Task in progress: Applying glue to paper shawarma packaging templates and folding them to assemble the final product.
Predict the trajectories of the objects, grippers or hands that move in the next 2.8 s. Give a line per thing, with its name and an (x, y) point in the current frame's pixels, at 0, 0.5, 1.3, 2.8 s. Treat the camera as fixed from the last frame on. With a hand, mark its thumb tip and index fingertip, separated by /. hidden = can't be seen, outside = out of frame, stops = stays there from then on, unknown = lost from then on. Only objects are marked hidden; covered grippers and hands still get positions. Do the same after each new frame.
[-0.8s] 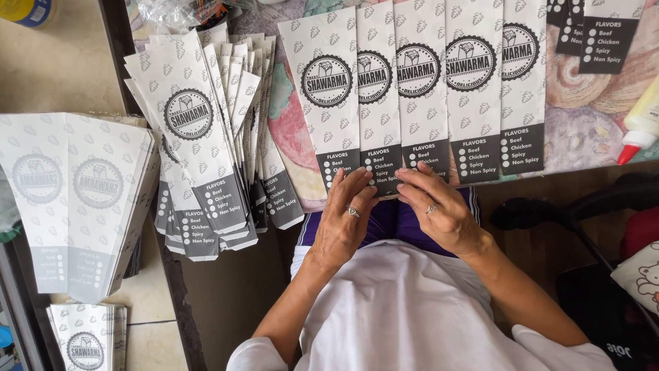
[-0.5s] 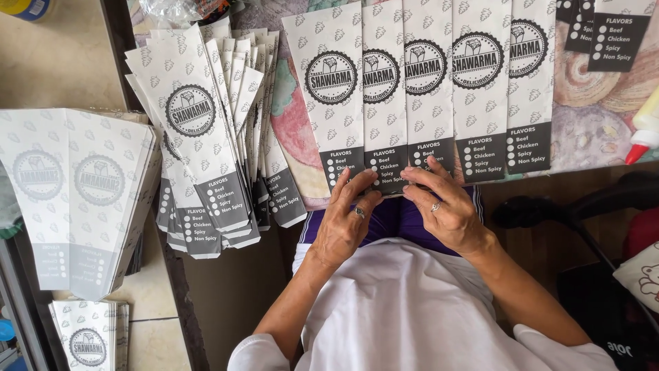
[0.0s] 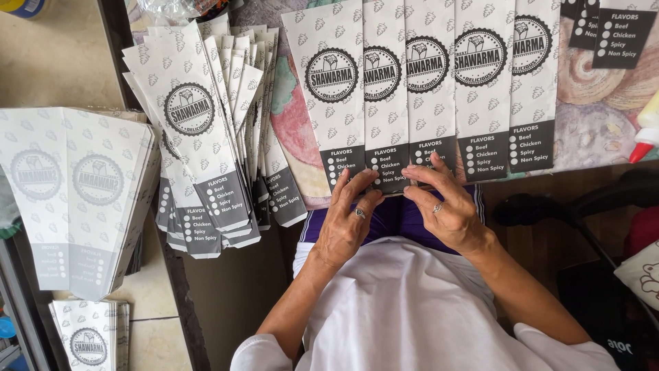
left hand: (380, 196)/(379, 191) (381, 189)/(376, 195) (393, 184)/(377, 180) (328, 198)/(330, 200)
right hand: (409, 188)/(405, 190) (403, 182)/(408, 188) (399, 177)/(401, 169) (359, 192)/(358, 193)

